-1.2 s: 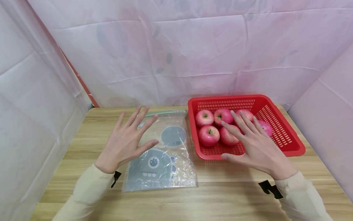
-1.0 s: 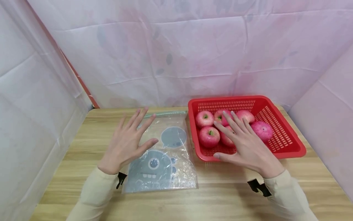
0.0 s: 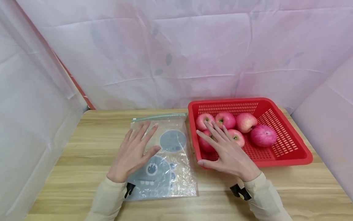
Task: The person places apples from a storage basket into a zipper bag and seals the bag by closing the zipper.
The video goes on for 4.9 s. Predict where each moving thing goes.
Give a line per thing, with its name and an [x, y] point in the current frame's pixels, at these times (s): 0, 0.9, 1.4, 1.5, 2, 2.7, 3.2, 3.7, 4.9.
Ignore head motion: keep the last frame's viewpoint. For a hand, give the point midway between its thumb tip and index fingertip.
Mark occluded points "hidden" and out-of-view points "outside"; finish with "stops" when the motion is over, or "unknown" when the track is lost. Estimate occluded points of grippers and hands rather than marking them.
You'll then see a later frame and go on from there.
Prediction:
clear zipper bag with cartoon print: [162, 155] [161, 155] [159, 158] [157, 159] [154, 158] [147, 160] [147, 160] [142, 159] [135, 157]
left hand: [163, 137] [170, 155] [166, 162] [165, 163] [169, 161] [164, 164] [169, 164] [163, 166] [170, 162]

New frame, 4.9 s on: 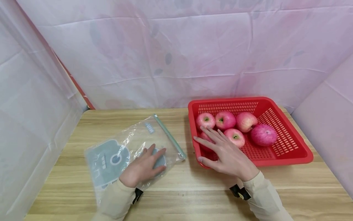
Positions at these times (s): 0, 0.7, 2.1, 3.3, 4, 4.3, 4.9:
clear zipper bag with cartoon print: [135, 157] [130, 156] [124, 154] [127, 151] [146, 158] [148, 158] [152, 158]
left hand: [170, 161] [169, 171] [167, 165] [165, 148] [180, 160] [181, 161] [168, 149]
right hand: [202, 150] [202, 151] [202, 152] [204, 152] [196, 159] [193, 164] [196, 165]

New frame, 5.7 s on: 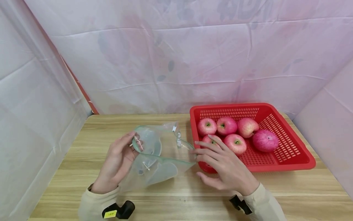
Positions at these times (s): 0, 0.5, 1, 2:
left hand: [139, 138] [128, 135] [144, 141] [154, 146]

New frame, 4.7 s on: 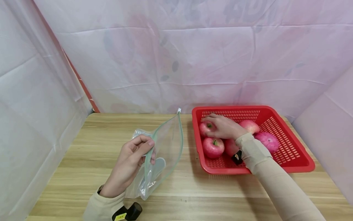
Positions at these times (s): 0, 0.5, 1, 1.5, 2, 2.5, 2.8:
red apple: [208, 129] [209, 129] [209, 129] [209, 127] [210, 121] [212, 115] [215, 111]
right hand: [209, 129] [209, 130] [210, 131] [210, 128] [213, 121] [216, 116] [221, 112]

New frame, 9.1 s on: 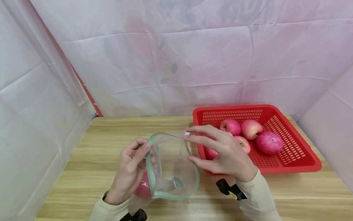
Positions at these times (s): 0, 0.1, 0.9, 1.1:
red apple: [143, 185] [138, 191] [135, 191] [135, 191]
left hand: [155, 149] [151, 148] [145, 146] [144, 147]
right hand: [191, 150] [193, 148] [210, 135] [217, 131]

